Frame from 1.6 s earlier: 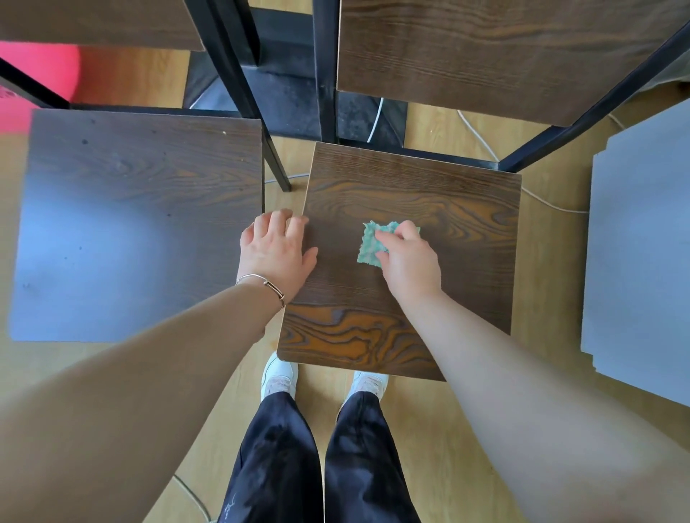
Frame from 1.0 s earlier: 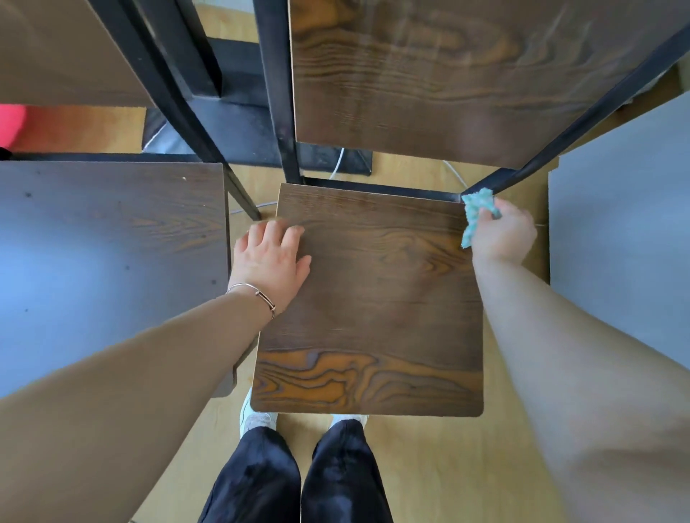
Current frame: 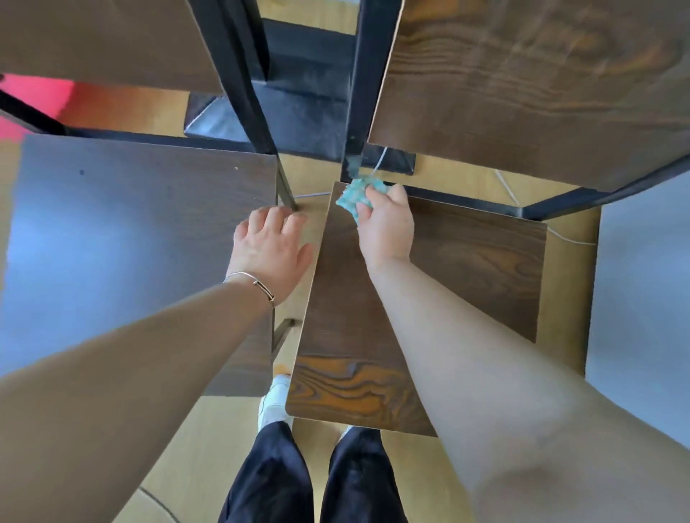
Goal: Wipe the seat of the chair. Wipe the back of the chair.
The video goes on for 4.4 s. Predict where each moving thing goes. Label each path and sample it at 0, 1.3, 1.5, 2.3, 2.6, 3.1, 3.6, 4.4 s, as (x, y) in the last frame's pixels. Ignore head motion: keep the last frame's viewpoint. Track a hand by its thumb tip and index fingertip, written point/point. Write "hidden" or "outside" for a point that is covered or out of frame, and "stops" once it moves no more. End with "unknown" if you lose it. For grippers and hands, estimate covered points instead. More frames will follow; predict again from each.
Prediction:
small green cleaning cloth: (360, 196) (297, 413) (325, 397) outside (372, 62) (340, 158) (337, 174) (449, 21)
left hand: (307, 242)/(299, 216) (270, 352)/(267, 320) (270, 346)/(266, 309) (283, 149)/(275, 96) (286, 182)/(279, 142) (284, 214)/(277, 186) (274, 239)/(266, 209) (303, 215)/(293, 188)
right hand: (365, 200)/(371, 187) (306, 419)/(304, 408) (331, 400)/(332, 388) outside (366, 92)/(374, 88) (347, 175)/(346, 176) (346, 186)/(346, 178) (438, 36)/(458, 58)

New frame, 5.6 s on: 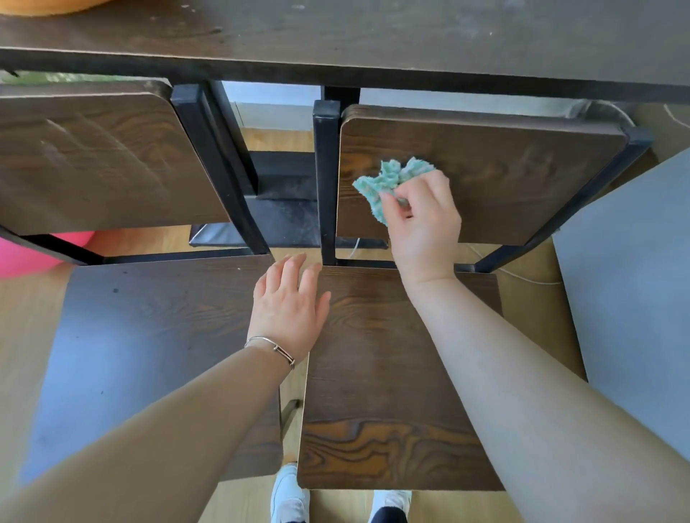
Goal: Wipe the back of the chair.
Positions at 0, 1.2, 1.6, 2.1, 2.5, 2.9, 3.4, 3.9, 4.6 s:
small green cleaning cloth: (390, 183) (379, 237) (432, 124) (430, 230) (528, 128) (470, 231) (560, 170) (601, 169) (510, 259)
left hand: (322, 293)/(311, 270) (305, 284)/(295, 261) (343, 260)/(329, 234) (369, 265)/(358, 241) (419, 237)/(403, 207) (425, 247)/(409, 217) (473, 239)/(459, 206) (466, 262)/(450, 233) (464, 286)/(447, 261)
right hand: (389, 192)/(400, 201) (385, 258)/(385, 252) (433, 136)/(436, 140) (438, 245)/(434, 247) (528, 141)/(529, 139) (476, 251)/(475, 248) (561, 182)/(561, 187) (608, 178)/(608, 184) (515, 263)/(522, 269)

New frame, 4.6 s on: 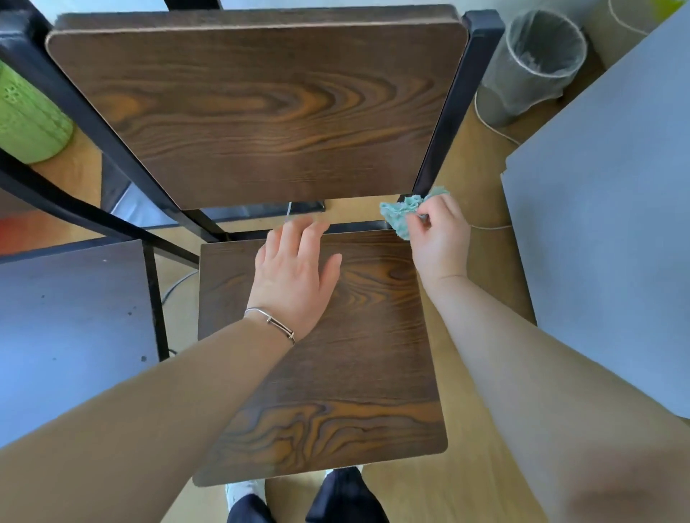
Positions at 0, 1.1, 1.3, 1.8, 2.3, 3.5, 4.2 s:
small green cleaning cloth: (408, 212) (378, 344) (367, 378) (316, 437) (322, 373) (395, 310) outside
left hand: (333, 255)/(320, 225) (304, 323)/(294, 291) (302, 350)/(291, 316) (269, 378)/(261, 340) (250, 382)/(242, 343) (315, 328)/(302, 281) (234, 198)/(215, 139)
right hand: (414, 216)/(421, 222) (378, 348)/(387, 353) (365, 383)/(379, 378) (318, 440)/(329, 423) (331, 382)/(336, 378) (393, 315)/(404, 305) outside

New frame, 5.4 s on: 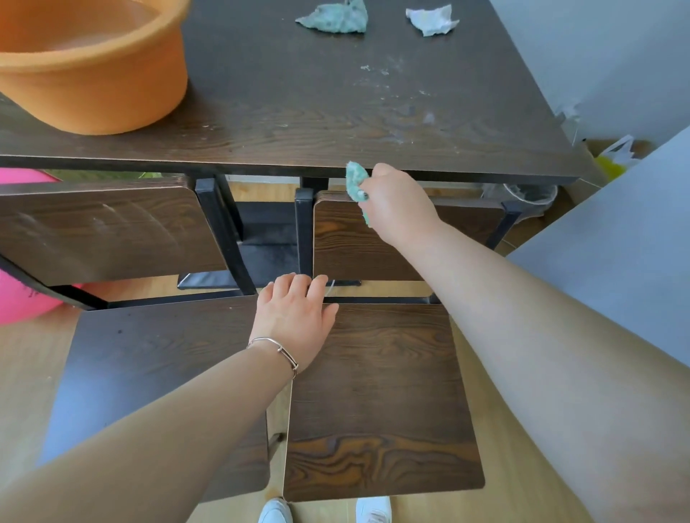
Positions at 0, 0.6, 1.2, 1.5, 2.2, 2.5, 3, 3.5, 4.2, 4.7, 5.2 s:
small green cleaning cloth: (359, 187) (521, 203) (514, 216) (423, 221) (417, 238) (483, 251) (335, 252) (397, 259) (362, 274) (410, 282) (452, 291)
left hand: (334, 300)/(323, 272) (429, 316)/(414, 290) (420, 319)/(403, 294) (371, 314)/(355, 291) (326, 317)/(316, 294) (363, 325)/(354, 301) (319, 331)/(312, 306) (339, 323)/(328, 299) (311, 322)/(300, 304) (333, 331)/(320, 311) (364, 342)/(352, 322)
right hand: (367, 199)/(371, 189) (527, 204)/(535, 197) (510, 225)/(521, 213) (415, 232)/(427, 218) (418, 243)/(426, 232) (481, 252)/(489, 249) (334, 254)/(339, 251) (400, 262)/(403, 255) (368, 279)/(369, 273) (415, 287)/(415, 280) (452, 293)/(458, 288)

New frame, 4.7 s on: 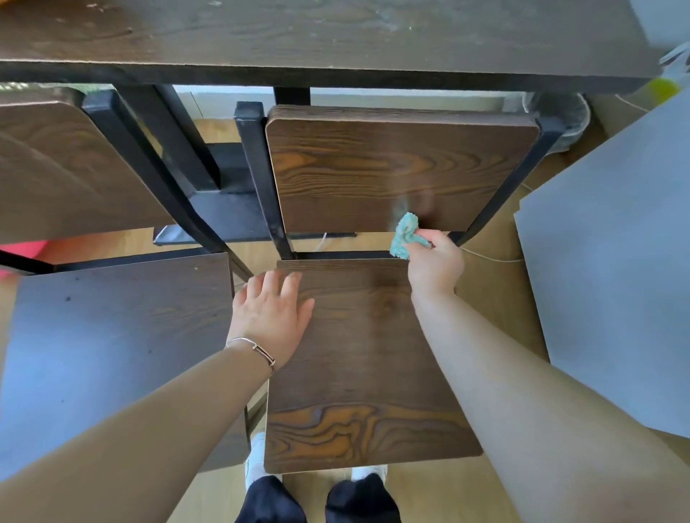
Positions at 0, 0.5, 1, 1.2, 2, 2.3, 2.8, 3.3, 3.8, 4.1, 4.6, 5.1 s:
small green cleaning cloth: (406, 235) (458, 245) (428, 254) (422, 252) (394, 252) (391, 253) (325, 255) (305, 253) (318, 310) (289, 262) (290, 330) (335, 361)
left hand: (309, 297)/(296, 272) (350, 308)/(337, 284) (343, 310)/(331, 287) (347, 296)/(336, 276) (363, 290)/(352, 272) (362, 289)/(351, 271) (305, 295)/(292, 280) (280, 302)/(268, 287) (280, 316)/(269, 298) (263, 325)/(253, 305) (253, 345)/(243, 323) (285, 362)/(274, 339)
right hand: (413, 241)/(413, 231) (458, 247)/(466, 241) (427, 259)/(433, 250) (427, 257)/(430, 247) (399, 246)/(406, 249) (397, 247)/(407, 252) (329, 251)/(341, 252) (304, 249)/(314, 249) (325, 314)/(332, 315) (293, 257)/(297, 253) (293, 338)/(301, 332) (339, 368)/(344, 363)

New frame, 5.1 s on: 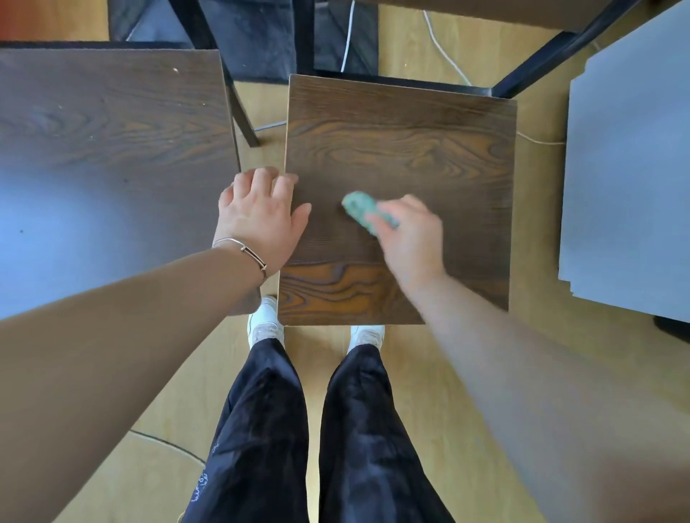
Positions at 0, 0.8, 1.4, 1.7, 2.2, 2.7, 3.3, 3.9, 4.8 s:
small green cleaning cloth: (364, 211) (366, 211) (483, 177) (494, 183) (407, 253) (512, 246) (404, 255) (506, 295) (437, 282)
left hand: (305, 203)/(288, 176) (332, 211)/(315, 185) (398, 217)/(378, 191) (424, 220)/(406, 192) (362, 237)/(347, 207) (397, 249)/(383, 218) (348, 260)/(333, 231) (372, 281)/(360, 248) (335, 282)/(326, 248)
right hand: (369, 218)/(373, 215) (372, 227)/(379, 221) (492, 184)/(488, 180) (501, 187)/(499, 186) (410, 260)/(415, 257) (519, 251)/(512, 252) (398, 269)/(409, 259) (511, 306)/(506, 316) (431, 295)/(432, 286)

